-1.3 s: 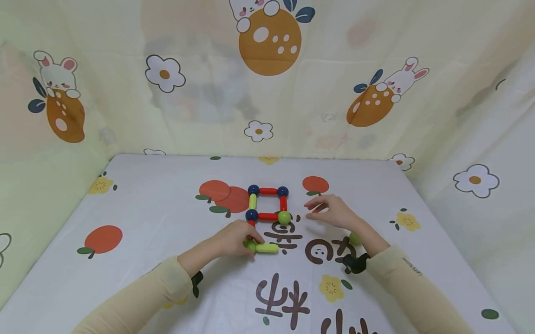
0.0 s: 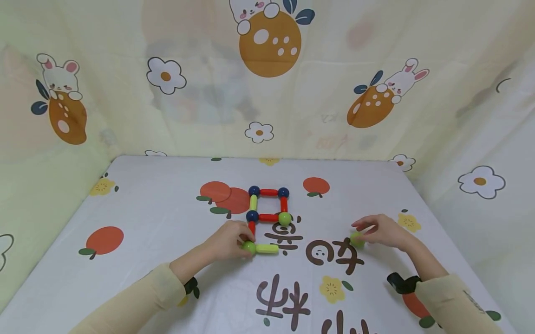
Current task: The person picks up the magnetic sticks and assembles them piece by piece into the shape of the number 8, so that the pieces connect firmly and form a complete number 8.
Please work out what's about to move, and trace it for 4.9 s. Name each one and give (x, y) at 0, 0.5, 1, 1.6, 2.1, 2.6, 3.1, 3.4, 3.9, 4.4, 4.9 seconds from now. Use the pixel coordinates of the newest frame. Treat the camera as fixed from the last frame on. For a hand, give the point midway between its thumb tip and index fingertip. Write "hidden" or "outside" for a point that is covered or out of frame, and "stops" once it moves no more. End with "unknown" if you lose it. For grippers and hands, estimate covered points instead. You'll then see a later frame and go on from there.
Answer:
green magnetic ball: (357, 239) (350, 240) (326, 242) (301, 244) (285, 249) stops
light green magnetic stick: hidden hidden hidden hidden hidden hidden hidden hidden (210, 246) (208, 247) (221, 235)
left hand: (264, 246) (262, 246) (263, 246) (262, 245) (262, 246) (262, 246) (259, 243) (243, 234) (225, 244) (219, 247) (232, 236)
right hand: (359, 231) (353, 236) (332, 238) (308, 241) (294, 245) stops

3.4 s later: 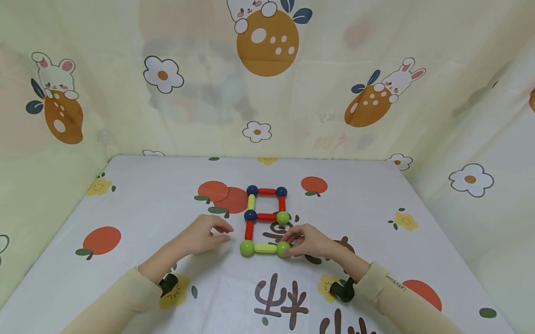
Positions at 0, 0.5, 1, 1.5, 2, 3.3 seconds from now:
light green magnetic stick: hidden (207, 245) (206, 246) (219, 234) (246, 219) (283, 232)
left hand: (241, 233) (223, 244) (217, 247) (230, 236) (255, 221) (290, 231)

